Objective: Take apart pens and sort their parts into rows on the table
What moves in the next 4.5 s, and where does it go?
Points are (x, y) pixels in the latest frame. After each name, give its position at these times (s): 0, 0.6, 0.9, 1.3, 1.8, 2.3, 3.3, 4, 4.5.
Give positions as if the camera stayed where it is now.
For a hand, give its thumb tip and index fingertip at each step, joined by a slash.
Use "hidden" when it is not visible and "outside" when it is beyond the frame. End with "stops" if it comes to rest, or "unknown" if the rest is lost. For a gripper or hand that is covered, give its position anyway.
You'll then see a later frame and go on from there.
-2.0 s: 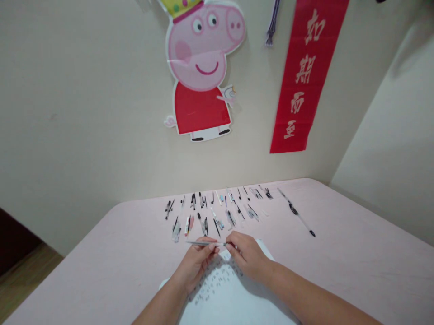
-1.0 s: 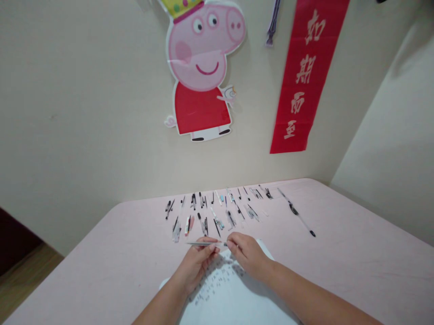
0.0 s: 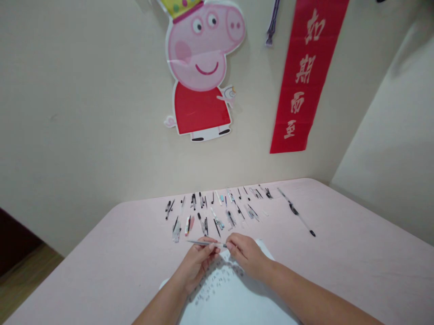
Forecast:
clear pen with black end: (206, 243) (225, 267) (227, 269) (260, 231) (266, 257) (264, 260) (265, 259) (272, 247) (286, 246)
white paper sheet with handwriting: (227, 293) (227, 293) (227, 293) (227, 293) (227, 293) (227, 293) (227, 293) (231, 308) (226, 304)
left hand: (216, 245)/(215, 244) (234, 271)/(229, 275) (235, 273)/(229, 276) (233, 283)/(230, 284) (233, 288)/(245, 287) (235, 290)/(245, 286) stops
right hand: (228, 244)/(229, 252) (229, 263)/(211, 250) (228, 264)/(215, 251) (245, 225)/(239, 226) (250, 264)/(249, 264) (253, 271)/(251, 274) (255, 273)/(252, 276) (255, 256)/(257, 258) (268, 231)/(264, 228)

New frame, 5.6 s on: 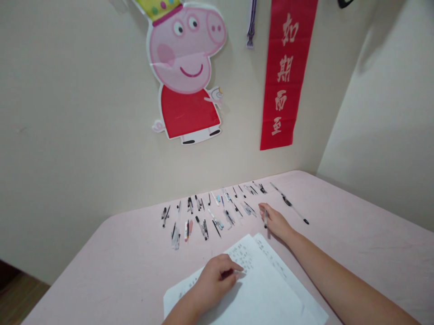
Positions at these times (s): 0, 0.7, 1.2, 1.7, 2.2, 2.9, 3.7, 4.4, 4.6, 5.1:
clear pen with black end: (265, 218) (243, 269) (241, 278) (245, 275) (246, 243) (244, 244) stops
left hand: (237, 276)/(243, 274) (220, 244)/(221, 237) (222, 249)/(219, 239) (218, 248)/(218, 243) (221, 254)/(227, 249) (226, 254)/(230, 253) (227, 255)/(234, 256) (229, 257)/(234, 259) (229, 256)/(233, 259) (228, 253)/(232, 255)
right hand: (261, 213)/(258, 206) (232, 256)/(218, 242) (229, 271)/(214, 252) (229, 267)/(215, 250) (236, 243)/(223, 239) (234, 244)/(221, 242) (234, 246)/(219, 244) (234, 250)/(219, 247) (233, 249)/(218, 245) (232, 243)/(219, 244)

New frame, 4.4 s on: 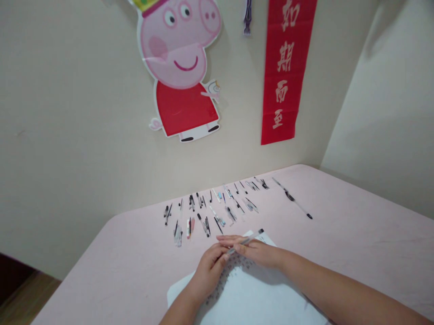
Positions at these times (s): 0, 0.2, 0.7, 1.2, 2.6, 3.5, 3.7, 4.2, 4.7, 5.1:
clear pen with black end: (245, 241) (245, 242) (244, 238) (238, 232) (287, 202) hidden hidden hidden hidden (295, 210)
pen barrel with black grip: (262, 183) (262, 183) (262, 183) (262, 183) (262, 183) (262, 183) (262, 183) (264, 187) (265, 191) (266, 199)
left hand: (231, 254)/(236, 256) (230, 253)/(235, 256) (229, 251)/(234, 252) (225, 244)/(227, 249) (231, 249)/(231, 252) (232, 251)/(232, 253) stops
right hand: (235, 247)/(220, 245) (234, 247)/(219, 243) (233, 241)/(220, 242) (241, 228)/(240, 209) (290, 204)/(289, 205) (276, 198)/(274, 196) (267, 192)/(263, 188) (264, 189)/(258, 184) (270, 201)/(264, 197) (269, 209)/(266, 210)

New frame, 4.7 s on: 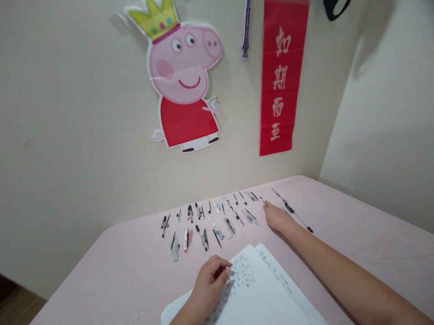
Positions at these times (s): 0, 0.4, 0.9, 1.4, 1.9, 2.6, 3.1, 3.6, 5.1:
pen barrel with black grip: (264, 203) (265, 211) (264, 214) (234, 245) (219, 261) (217, 258) (205, 250) (198, 247) (215, 256)
black ink refill: hidden hidden hidden (275, 219) (275, 219) (275, 218) (265, 211) (244, 245) (222, 256)
left hand: (231, 269)/(232, 270) (232, 269)/(232, 271) (233, 270)/(233, 271) (230, 266)/(230, 255) (224, 260)/(226, 260) (222, 257)/(223, 258) (210, 247)/(211, 248) (200, 248)/(202, 246) (220, 257)/(220, 253)
right hand: (270, 212)/(264, 208) (269, 221)/(266, 222) (272, 221)/(268, 217) (240, 251)/(233, 240) (243, 241)/(241, 240) (279, 220)/(281, 221) (271, 219)/(271, 222) (260, 249)/(258, 247) (237, 256)/(239, 259)

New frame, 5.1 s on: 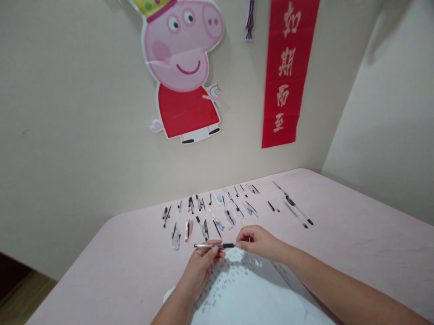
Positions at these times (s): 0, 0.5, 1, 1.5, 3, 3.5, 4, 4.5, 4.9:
small pen tip cone: (278, 210) hidden hidden hidden (235, 237) (234, 239) stops
right hand: (237, 246)/(238, 249) (270, 210)/(266, 214) (281, 210)/(279, 210) (283, 210)/(280, 211) (233, 241)/(237, 238) (233, 242)/(235, 240) (234, 240)/(236, 245) (235, 244)/(236, 244) (235, 244)/(236, 244)

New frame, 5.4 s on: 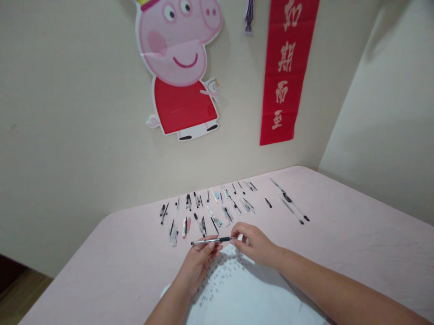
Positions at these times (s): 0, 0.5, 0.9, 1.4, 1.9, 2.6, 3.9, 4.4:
pen barrel with black grip: (210, 241) (211, 242) (215, 244) (243, 237) (264, 227) (264, 242) stops
small pen tip cone: (233, 238) (233, 242) (237, 244) (228, 228) (253, 247) hidden hidden hidden
left hand: (216, 243)/(216, 238) (217, 243)/(218, 240) (219, 246)/(220, 242) (229, 255)/(228, 246) (233, 266)/(235, 261) (238, 284)/(246, 276) (250, 306)/(255, 279) (249, 305)/(255, 278)
right hand: (233, 242)/(233, 242) (232, 243)/(235, 247) (233, 248)/(231, 244) (240, 240)/(240, 241) (252, 246)/(253, 244) (257, 261)/(252, 259) stops

